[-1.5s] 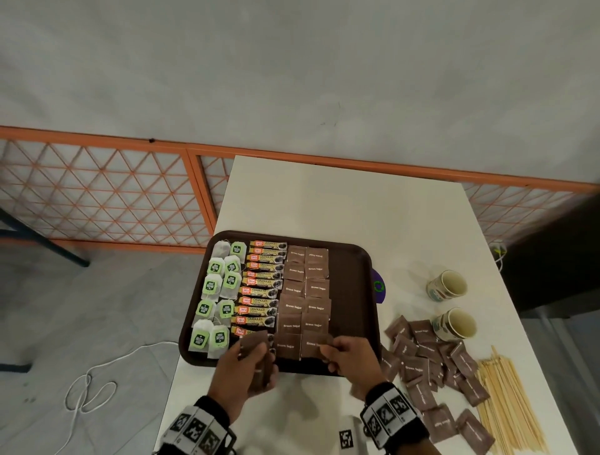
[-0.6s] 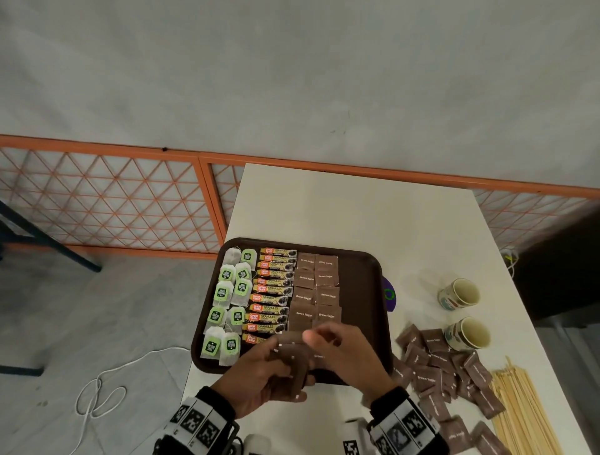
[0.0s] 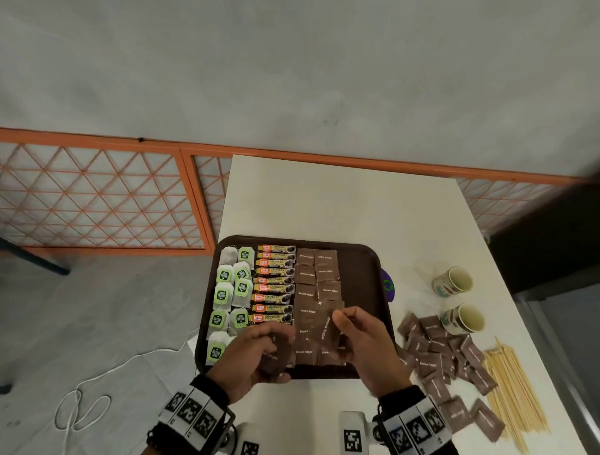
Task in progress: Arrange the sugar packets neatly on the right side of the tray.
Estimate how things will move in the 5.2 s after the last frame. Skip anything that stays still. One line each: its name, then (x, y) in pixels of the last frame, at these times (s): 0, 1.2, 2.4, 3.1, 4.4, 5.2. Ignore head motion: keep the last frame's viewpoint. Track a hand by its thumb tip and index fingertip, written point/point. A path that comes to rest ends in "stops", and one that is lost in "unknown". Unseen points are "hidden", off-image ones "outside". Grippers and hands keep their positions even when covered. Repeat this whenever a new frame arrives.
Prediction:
stack of brown sugar packets: (277, 353) (265, 323) (297, 313) (283, 312) hidden hidden
brown sugar packet: (325, 329) (310, 255) stops
brown sugar packet: hidden hidden (325, 279) (329, 257) stops
left hand: (276, 348)/(298, 335) (271, 323)/(262, 287) (295, 309)/(302, 301) (274, 316)/(285, 300) (296, 323)/(291, 340) (414, 349)/(413, 339)
right hand: (336, 315)/(329, 321) (316, 254)/(319, 255) (334, 273)/(332, 275) (339, 254)/(345, 257) (332, 319)/(344, 325) (430, 384)/(428, 350)

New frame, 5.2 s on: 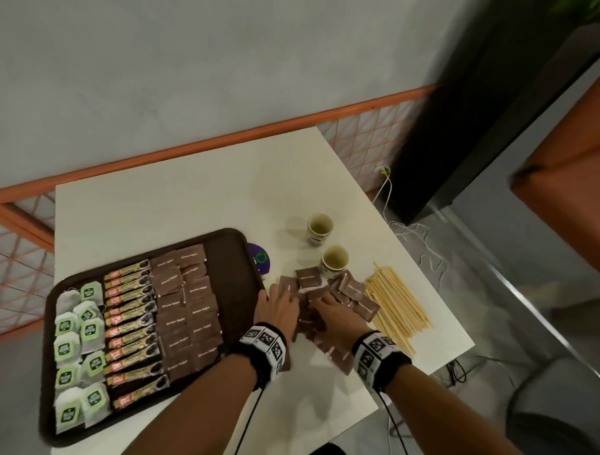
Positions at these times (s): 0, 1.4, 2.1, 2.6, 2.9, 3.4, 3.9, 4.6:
bunch of brown sugar packets: (314, 314) (344, 362) (187, 360) (139, 345) (131, 338) (107, 346) (103, 349) (125, 357)
brown sugar packet: hidden hidden hidden (157, 317) (189, 276) (195, 272) (179, 273) (179, 273)
left hand: (289, 311)/(291, 300) (282, 368)/(287, 341) (180, 329)/(211, 334) (138, 315)/(140, 315) (129, 329)/(128, 328) (105, 348)/(103, 333) (131, 346)/(135, 338) (128, 354)/(125, 344)
right hand: (314, 335)/(308, 304) (351, 367)/(341, 345) (201, 362)/(199, 346) (160, 308)/(167, 311) (196, 268)/(196, 269) (195, 264)/(206, 259) (124, 339)/(129, 329) (171, 312)/(176, 320)

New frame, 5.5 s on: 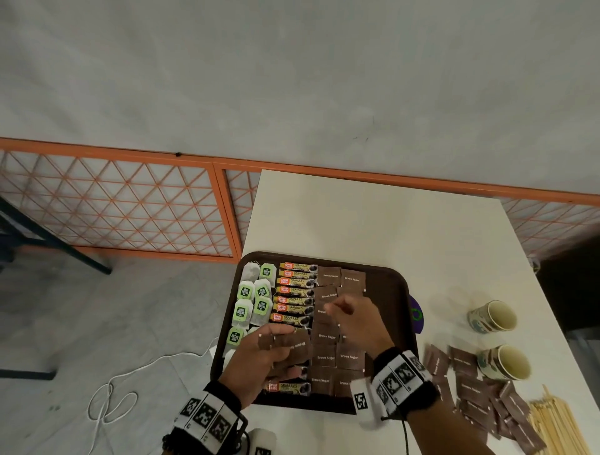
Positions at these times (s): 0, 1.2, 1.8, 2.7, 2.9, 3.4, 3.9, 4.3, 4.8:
bunch of brown sugar packets: (292, 347) (323, 366) (297, 344) (296, 403) (278, 386) (292, 353) hidden hidden hidden
brown sugar packet: hidden (354, 329) (353, 317) stops
brown sugar packet: hidden hidden hidden (329, 349) (326, 331) stops
left hand: (289, 352)/(295, 335) (331, 347)/(331, 350) (291, 352)/(305, 320) (301, 377)/(306, 377) (277, 384)/(286, 363) (279, 340)/(297, 326) (310, 373)/(316, 374) (322, 379)/(326, 385) (446, 396)/(446, 393)
right hand: (325, 306)/(328, 314) (363, 331)/(362, 333) (362, 310)/(372, 315) (334, 358)/(334, 360) (332, 337)/(336, 342) (309, 344)/(311, 359) (359, 345)/(358, 349) (372, 349)/(383, 360) (467, 426)/(472, 382)

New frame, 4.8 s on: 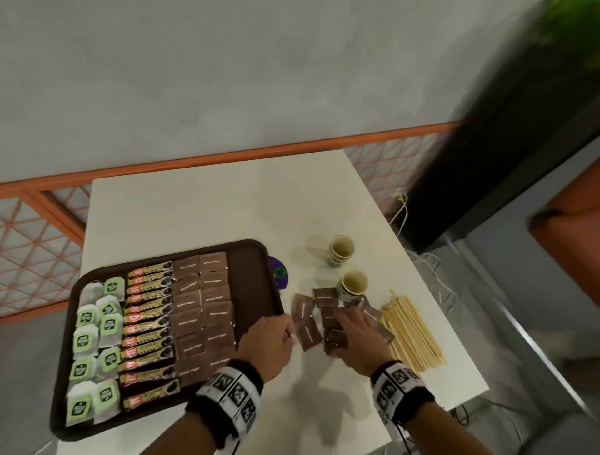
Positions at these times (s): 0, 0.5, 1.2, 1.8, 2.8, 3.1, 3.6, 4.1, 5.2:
handful of brown sugar packets: (335, 338) (336, 358) (335, 378) (336, 378) (187, 396) (147, 406) (119, 387) (162, 400) (140, 401)
brown sugar packet: hidden hidden hidden hidden hidden (190, 344) (181, 346) (172, 348) (172, 348)
brown sugar packet: hidden hidden hidden hidden hidden hidden hidden (198, 360) (205, 336)
left hand: (295, 333)/(296, 330) (309, 323)/(308, 305) (316, 354)/(318, 319) (304, 356)/(311, 342) (186, 369)/(207, 377) (148, 381)/(167, 379) (118, 388)/(138, 365) (176, 398)/(178, 385) (151, 410)/(160, 390)
right hand: (331, 349)/(331, 311) (334, 376)/(329, 345) (332, 393)/(340, 365) (332, 388)/(338, 371) (197, 375)/(203, 379) (196, 343)/(202, 346) (184, 334)/(201, 337) (206, 359)/(209, 365) (201, 378)/(202, 386)

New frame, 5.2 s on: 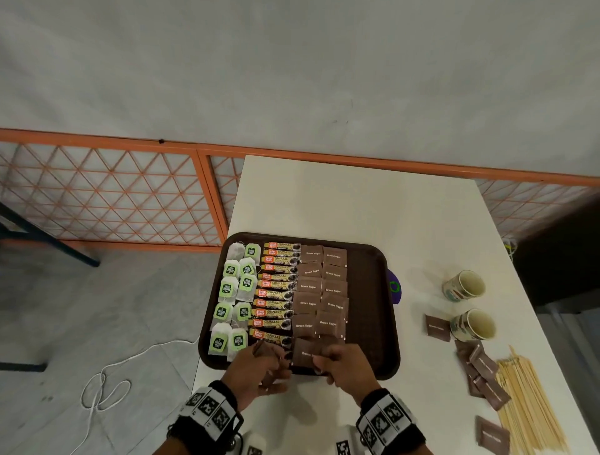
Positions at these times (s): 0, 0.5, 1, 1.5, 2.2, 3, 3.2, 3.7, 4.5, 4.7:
handful of brown sugar packets: (269, 358) (277, 343) (298, 359) (284, 346) (296, 336) (296, 305) (275, 293) (292, 286) hidden hidden
brown sugar packet: hidden hidden (312, 356) (332, 347) hidden hidden hidden hidden hidden hidden
brown sugar packet: hidden hidden hidden hidden (307, 321) (311, 269) (315, 251) stops
brown sugar packet: hidden hidden hidden hidden hidden hidden hidden hidden (326, 279) (339, 257)
left hand: (277, 370)/(285, 356) (287, 355)/(293, 341) (305, 350)/(312, 359) (287, 334)/(297, 338) (305, 330)/(308, 332) (296, 284)/(302, 291) (270, 274)/(288, 281) (282, 268)/(300, 270) (317, 300)/(313, 297) (298, 299)/(300, 301)
right hand: (315, 359)/(318, 367) (299, 343)/(305, 355) (319, 365)/(320, 369) (342, 347)/(345, 354) (314, 305)/(311, 311) (322, 266)/(319, 270) (321, 252)/(323, 254) (295, 284)/(298, 288) (337, 279)/(336, 281) (349, 258)/(348, 262)

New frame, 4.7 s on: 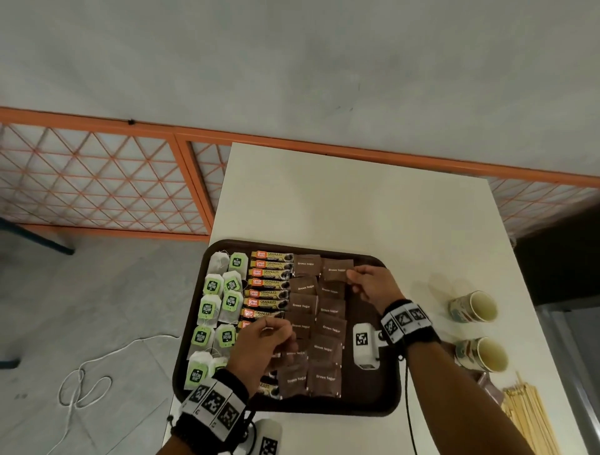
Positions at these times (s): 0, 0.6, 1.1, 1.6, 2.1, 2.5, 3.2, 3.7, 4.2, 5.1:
small bunch of brown sugar packets: (489, 387) (489, 387) (465, 378) (452, 396) (452, 415) (452, 415) (452, 409) (469, 407) (418, 413) (405, 416)
brown sugar packet: (441, 352) (441, 352) (447, 353) (436, 355) (437, 367) (432, 365) hidden hidden hidden hidden
left hand: (289, 329)/(291, 330) (384, 361)/(384, 369) (450, 358)/(443, 339) (439, 359)/(431, 338) (444, 379)/(426, 347) (440, 373)/(430, 358) (448, 420)/(443, 399) (466, 431)/(456, 420) (416, 432)/(440, 415) (421, 417)/(426, 397)
right hand: (348, 273)/(347, 276) (438, 402)/(445, 413) (466, 388)/(474, 372) (453, 418)/(465, 393) outside outside (445, 446)/(466, 436) outside/(461, 441) (450, 416)/(445, 392) (464, 407)/(470, 407)

